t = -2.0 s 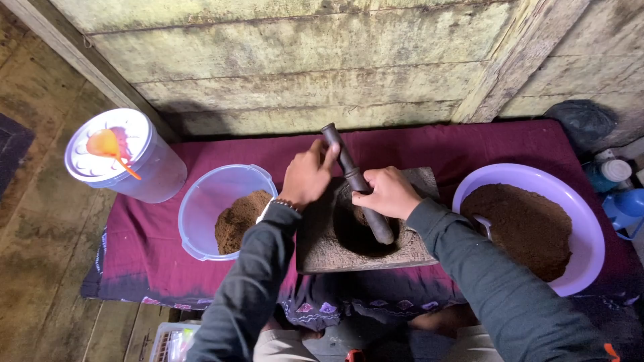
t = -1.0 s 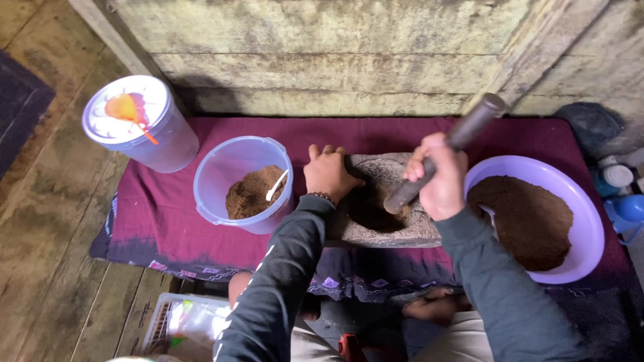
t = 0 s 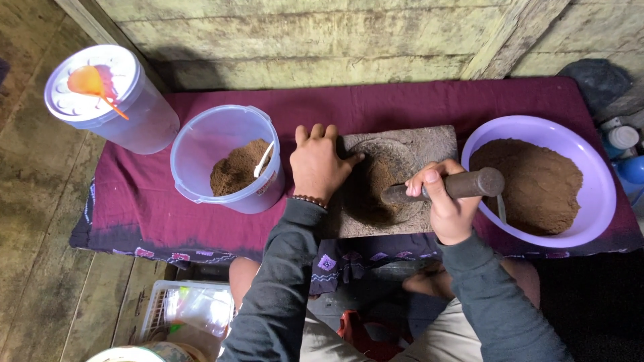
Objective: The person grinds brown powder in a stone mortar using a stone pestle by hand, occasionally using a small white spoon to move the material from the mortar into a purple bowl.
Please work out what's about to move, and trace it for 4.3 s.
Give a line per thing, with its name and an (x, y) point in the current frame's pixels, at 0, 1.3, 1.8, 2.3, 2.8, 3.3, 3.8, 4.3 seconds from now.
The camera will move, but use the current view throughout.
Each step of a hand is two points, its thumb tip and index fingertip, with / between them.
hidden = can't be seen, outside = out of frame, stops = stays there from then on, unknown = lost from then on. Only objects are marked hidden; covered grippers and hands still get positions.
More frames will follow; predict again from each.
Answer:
dark stone pestle: (443, 187) (418, 186) (394, 176) (400, 182) (397, 186) (398, 201) (406, 225) (400, 218)
left hand: (359, 159)/(334, 142) (358, 149)/(329, 144) (359, 150)/(328, 146) (358, 151)/(327, 147) (357, 151)/(327, 146) (356, 152)/(327, 148) (357, 151)/(326, 145) (359, 152)/(324, 152)
right hand: (426, 171)/(423, 184) (474, 198)/(433, 202) (426, 178)/(404, 190) (458, 202)/(406, 196) (441, 185)/(409, 197) (440, 216)/(405, 214) (456, 263)/(422, 257) (434, 251)/(407, 250)

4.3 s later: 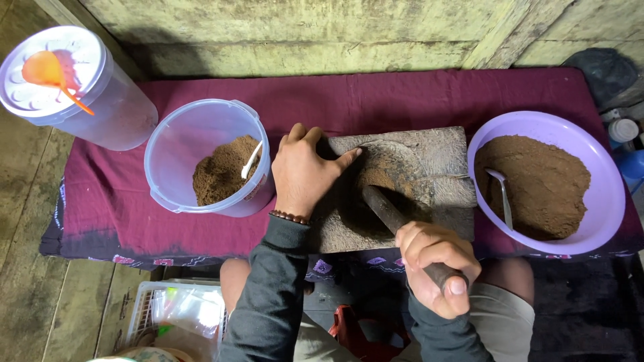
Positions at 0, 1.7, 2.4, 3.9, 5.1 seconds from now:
dark stone pestle: (413, 237) (433, 240) (446, 248) (415, 238) (447, 247)
right hand: (456, 283)/(418, 272) (455, 283)/(426, 273) (480, 303)/(442, 288) (460, 282)/(427, 271) (506, 294)/(462, 283)

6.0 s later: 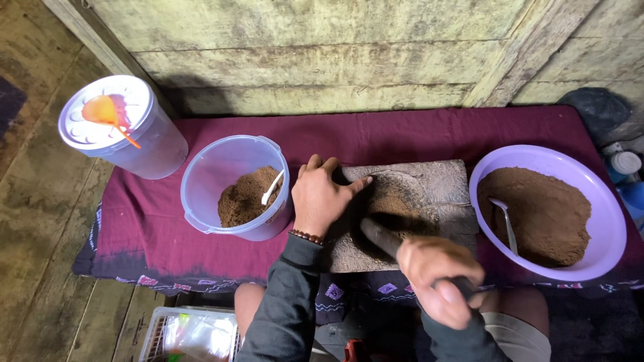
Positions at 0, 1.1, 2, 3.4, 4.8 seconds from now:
dark stone pestle: (413, 258) (414, 252) (449, 268) (463, 260) (421, 269)
right hand: (438, 284)/(421, 286) (445, 269)/(426, 278) (508, 282)/(471, 288) (513, 277)/(478, 281) (461, 296)/(434, 298)

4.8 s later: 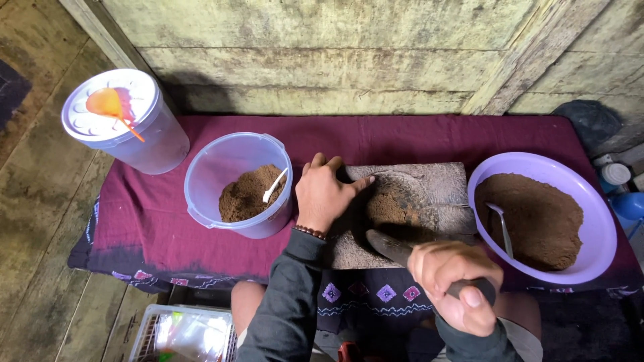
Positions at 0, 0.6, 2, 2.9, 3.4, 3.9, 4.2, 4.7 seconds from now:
dark stone pestle: (427, 264) (437, 264) (423, 255) (413, 240) (451, 239) (417, 220) (430, 235) (427, 216)
right hand: (466, 289)/(438, 293) (475, 286)/(450, 294) (457, 266)/(436, 277) (439, 250)/(422, 261) (501, 256)/(467, 262) (446, 217)/(428, 233) (458, 238)/(438, 253) (453, 215)/(433, 232)

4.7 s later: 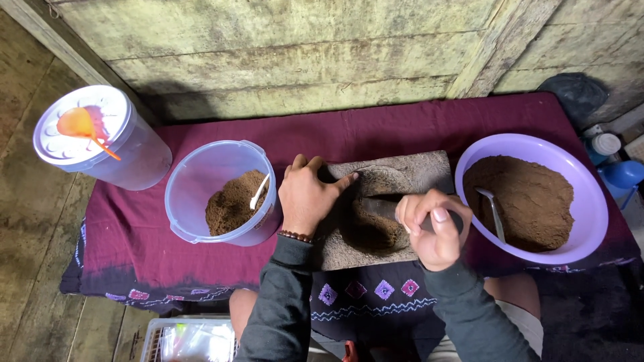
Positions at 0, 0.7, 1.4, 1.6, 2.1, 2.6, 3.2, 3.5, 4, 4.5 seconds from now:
dark stone pestle: (409, 214) (406, 224) (408, 228) (419, 241) (403, 227) (413, 254) (412, 251) (395, 242) (390, 237) (402, 222)
right hand: (433, 211)/(416, 229) (426, 230)/(412, 246) (431, 237)/(416, 251) (451, 257)/(429, 265) (423, 236)/(409, 248) (455, 273)/(427, 280) (447, 273)/(424, 280) (442, 271)/(411, 271) (413, 260)/(400, 268) (428, 234)/(412, 244)

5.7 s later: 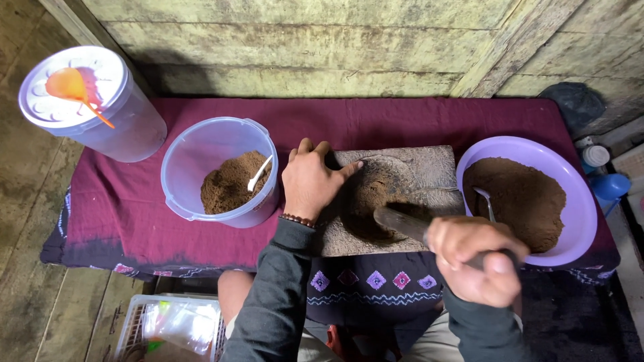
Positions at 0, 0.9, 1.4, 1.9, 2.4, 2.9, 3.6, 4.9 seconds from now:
dark stone pestle: (441, 237) (444, 246) (422, 233) (426, 208) (447, 216) (450, 217) (420, 219) (407, 222)
left hand: (360, 165)/(329, 151) (359, 165)/(330, 157) (357, 166)/(329, 155) (360, 165)/(330, 157) (368, 161)/(335, 164) (368, 164)/(336, 155) (364, 162)/(332, 153) (358, 162)/(331, 152)
right hand: (493, 260)/(457, 261) (498, 270)/(460, 276) (460, 247)/(432, 256) (460, 211)/(435, 224) (465, 227)/(439, 237) (479, 231)/(449, 240) (455, 237)/(430, 243) (447, 236)/(420, 243)

